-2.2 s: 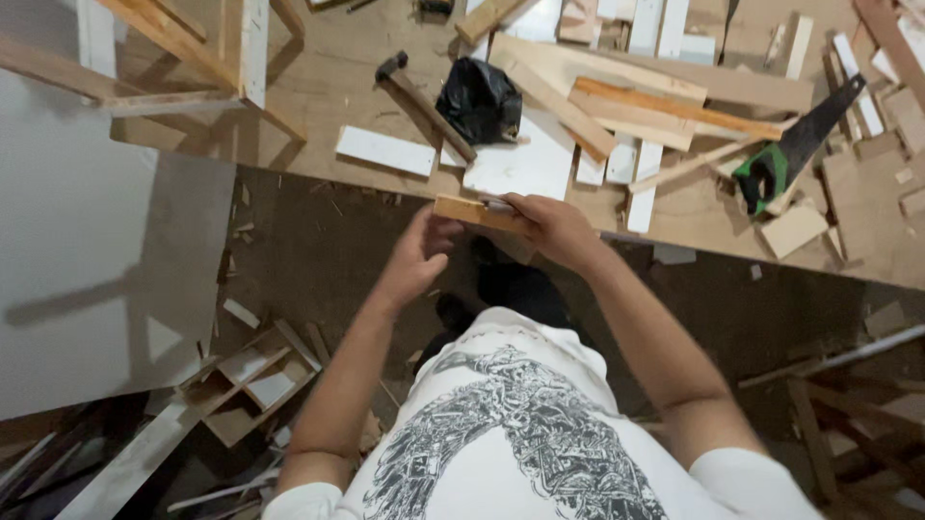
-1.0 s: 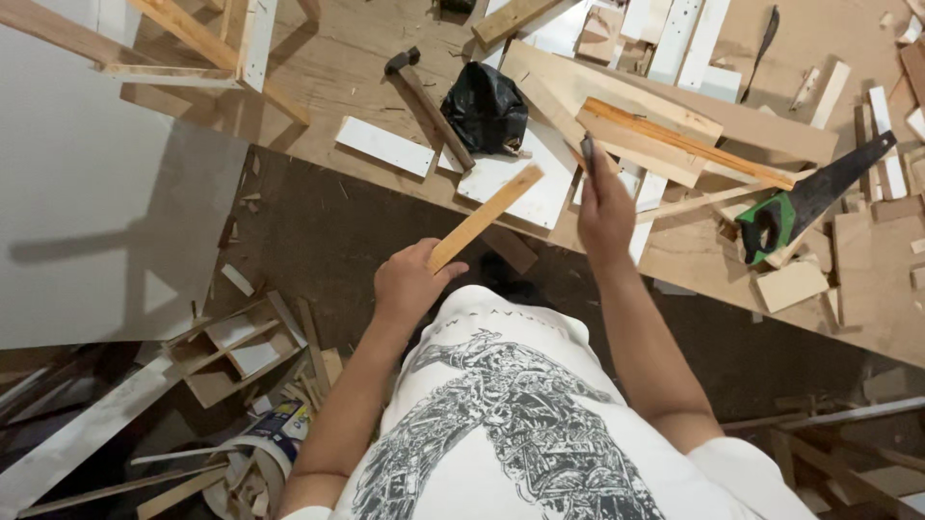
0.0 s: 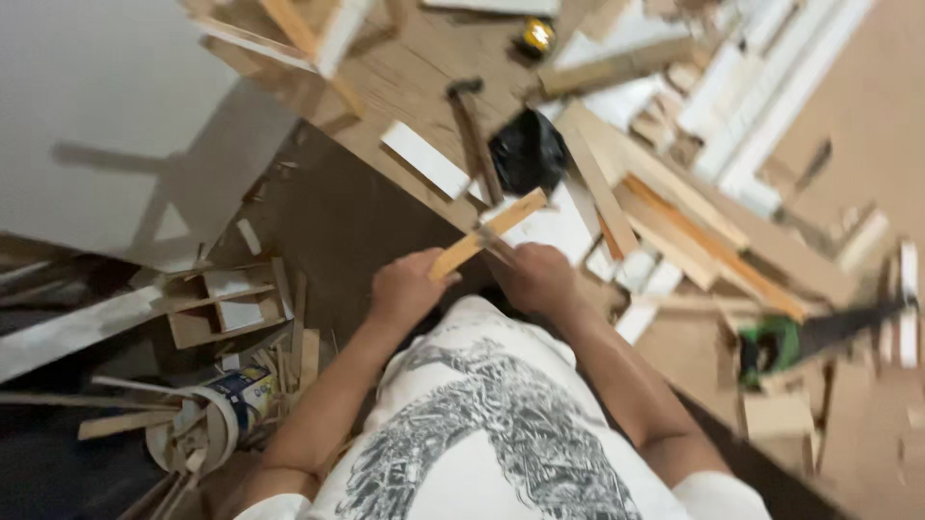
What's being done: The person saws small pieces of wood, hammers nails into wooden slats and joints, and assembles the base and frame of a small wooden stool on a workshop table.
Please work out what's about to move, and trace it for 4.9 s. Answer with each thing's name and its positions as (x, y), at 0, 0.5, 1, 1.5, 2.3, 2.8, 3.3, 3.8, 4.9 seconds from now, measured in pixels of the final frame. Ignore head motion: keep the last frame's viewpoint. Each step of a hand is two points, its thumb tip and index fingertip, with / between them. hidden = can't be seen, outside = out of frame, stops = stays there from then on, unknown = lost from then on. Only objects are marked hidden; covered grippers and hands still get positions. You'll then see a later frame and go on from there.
short light wooden slat: (484, 235) (439, 232) (351, 194) (274, 147) (305, 128) (317, 141) (355, 107) (365, 110) (411, 117)
small metal blade tool: (494, 244) (549, 168) (455, 117) (340, 149) (415, 121) (431, 143) (446, 163) (425, 131) (515, 106)
left hand: (455, 273)/(441, 258) (427, 276)/(412, 266) (334, 238)/(324, 232) (240, 182)/(238, 170) (256, 173)/(265, 195) (265, 180)/(275, 184) (325, 159)/(328, 169) (396, 148)/(407, 118) (409, 128)/(406, 110)
right hand: (536, 250)/(530, 244) (555, 193)/(547, 178) (459, 150)/(452, 118) (378, 156)/(380, 159) (413, 164)/(416, 169) (380, 148)/(383, 133) (439, 175)/(439, 170) (416, 148)/(413, 137) (490, 137)/(493, 118)

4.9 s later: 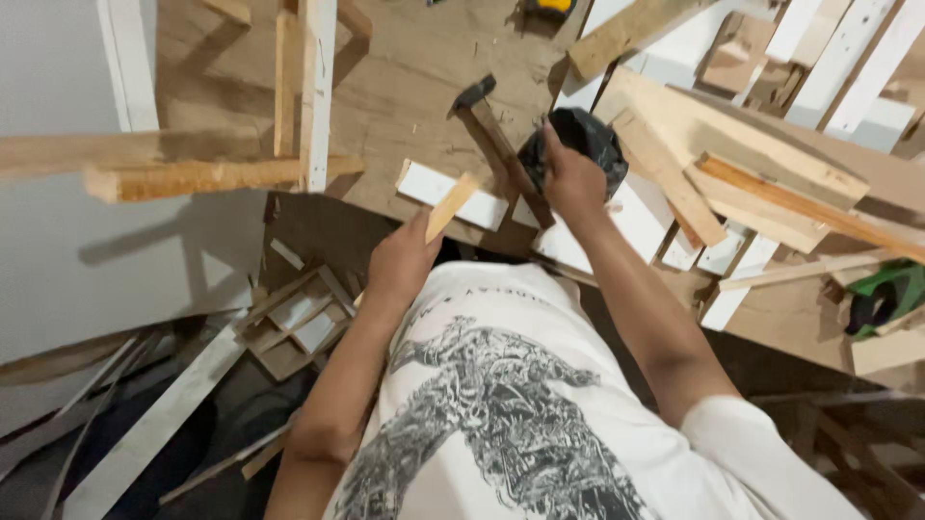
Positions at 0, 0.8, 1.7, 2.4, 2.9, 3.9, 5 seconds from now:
short light wooden slat: (441, 217) (420, 226) (401, 239) (397, 244) (390, 258) (391, 253) (462, 127)
small metal blade tool: (548, 130) (698, 64) hidden hidden hidden hidden hidden
crumpled black plastic bag: (585, 144) (585, 144) (565, 166) (635, 148) (625, 164) stops
hammer with wooden handle: (502, 149) (502, 149) (502, 149) (502, 149) (486, 151) (494, 168) (494, 168)
left hand: (444, 234)/(431, 207) (430, 242)/(414, 218) (409, 251)/(393, 228) (401, 255)/(385, 235) (395, 267)/(377, 247) (397, 258)/(380, 237) (442, 136)/(450, 96)
right hand: (528, 178)/(524, 152) (689, 88)/(692, 75) (574, 163)/(564, 143) (599, 151)/(595, 135) (502, 192)/(508, 165) (481, 115)/(480, 110) (577, 221)/(576, 216)

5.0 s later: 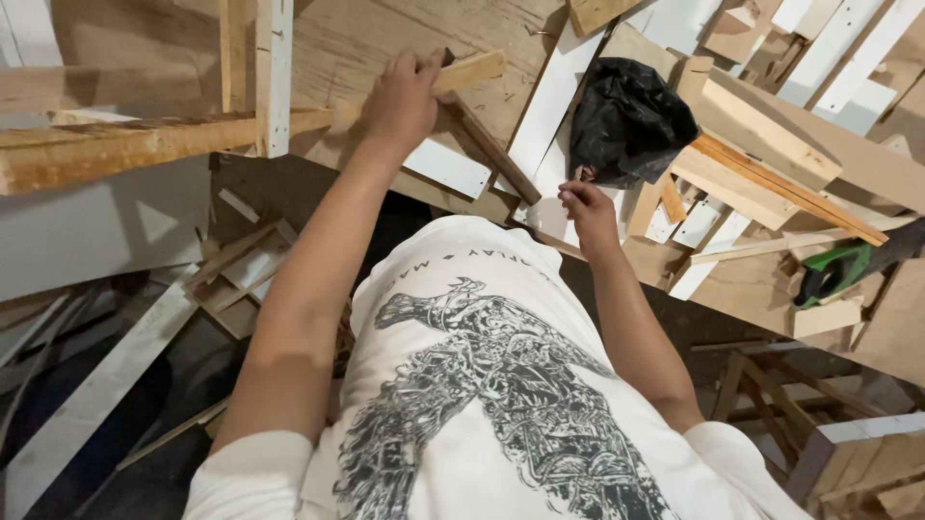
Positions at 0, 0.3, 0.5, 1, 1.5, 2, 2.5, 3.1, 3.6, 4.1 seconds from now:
short light wooden slat: (441, 79) (372, 69) stops
hammer with wooden handle: (484, 139) (484, 139) (484, 139) (484, 139) (484, 139) (465, 122) (461, 128) (441, 200) (435, 198) (433, 198)
small metal nail: hidden (553, 197) (487, 183) (407, 216) (379, 203) (404, 154) stops
left hand: (424, 95)/(435, 47) (446, 123)/(450, 107) (460, 188)/(458, 179) (396, 225)/(397, 210) (369, 205)/(371, 198) (395, 156)/(395, 151) stops
right hand: (562, 195)/(561, 189) (543, 198)/(545, 192) (492, 192)/(497, 184) (424, 213)/(428, 205) (435, 218)/(445, 198) (468, 157)/(481, 125) (467, 173)/(474, 135) (435, 236)/(450, 209) (429, 236)/(443, 209) (428, 236)/(439, 208)

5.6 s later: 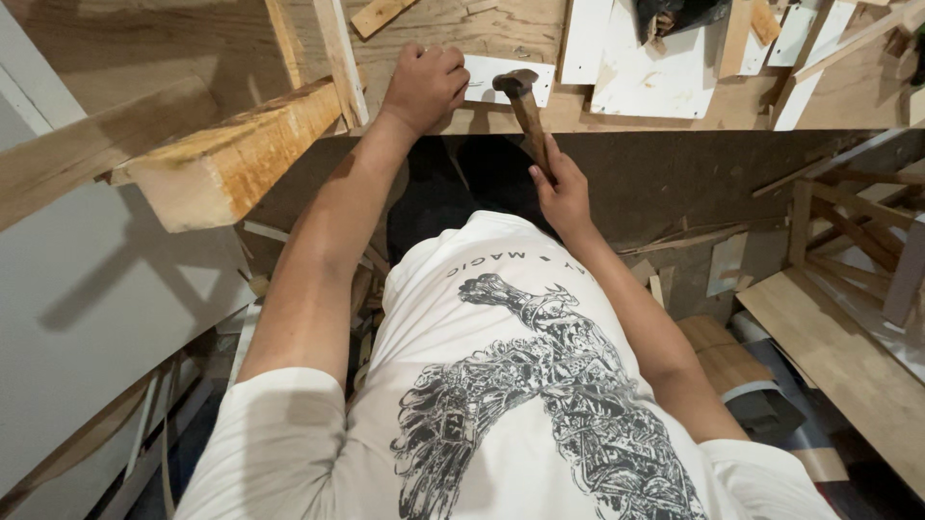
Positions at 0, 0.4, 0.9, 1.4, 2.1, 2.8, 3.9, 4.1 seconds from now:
hammer with wooden handle: (532, 127) (516, 123) (511, 122) (513, 122) (510, 125) (513, 122) (609, 143) (629, 131)
left hand: (465, 85)/(461, 82) (466, 88)/(461, 85) (466, 89)/(461, 83) (464, 91)/(461, 84) (466, 91)/(462, 86) (464, 91)/(460, 86) (476, 89)/(472, 86) (483, 91)/(476, 83)
right hand: (533, 169)/(545, 133) (523, 168)/(530, 130) (519, 165)/(527, 128) (520, 167)/(527, 130) (521, 169)/(526, 135) (524, 166)/(531, 131) (602, 186)/(622, 154) (627, 174)/(645, 140)

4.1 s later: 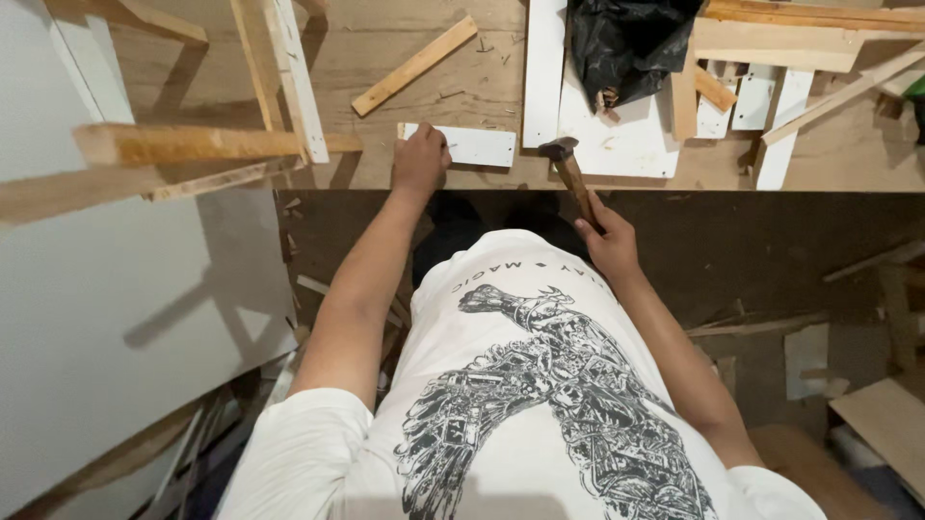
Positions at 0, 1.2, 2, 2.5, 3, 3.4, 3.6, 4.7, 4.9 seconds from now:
hammer with wooden handle: (574, 183) (501, 178) (488, 174) (488, 175) (496, 173) (494, 175) (492, 176) (485, 173) (484, 176)
right hand: (577, 222)/(590, 191) (511, 215)/(517, 184) (507, 212)/(504, 179) (506, 213)/(504, 181) (509, 211)/(510, 179) (508, 213)/(507, 180) (506, 214)/(505, 181) (502, 212)/(497, 179) (500, 214)/(495, 181)

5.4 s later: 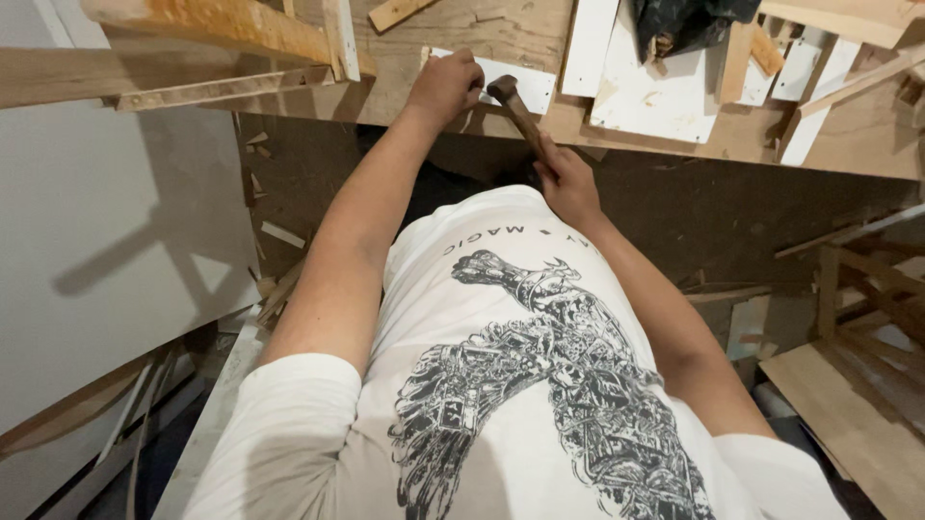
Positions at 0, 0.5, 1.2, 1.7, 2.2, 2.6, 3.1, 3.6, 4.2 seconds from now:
hammer with wooden handle: (525, 121) (522, 120) (521, 121) (518, 124) (518, 124) (519, 128) (524, 125) (566, 111) (563, 115)
right hand: (538, 167)/(541, 129) (536, 166)/(539, 128) (535, 167)/(538, 129) (534, 169)/(534, 130) (537, 169)/(536, 131) (539, 171)/(540, 136) (537, 170)/(540, 135) (566, 157)/(580, 124) (566, 159)/(580, 128)

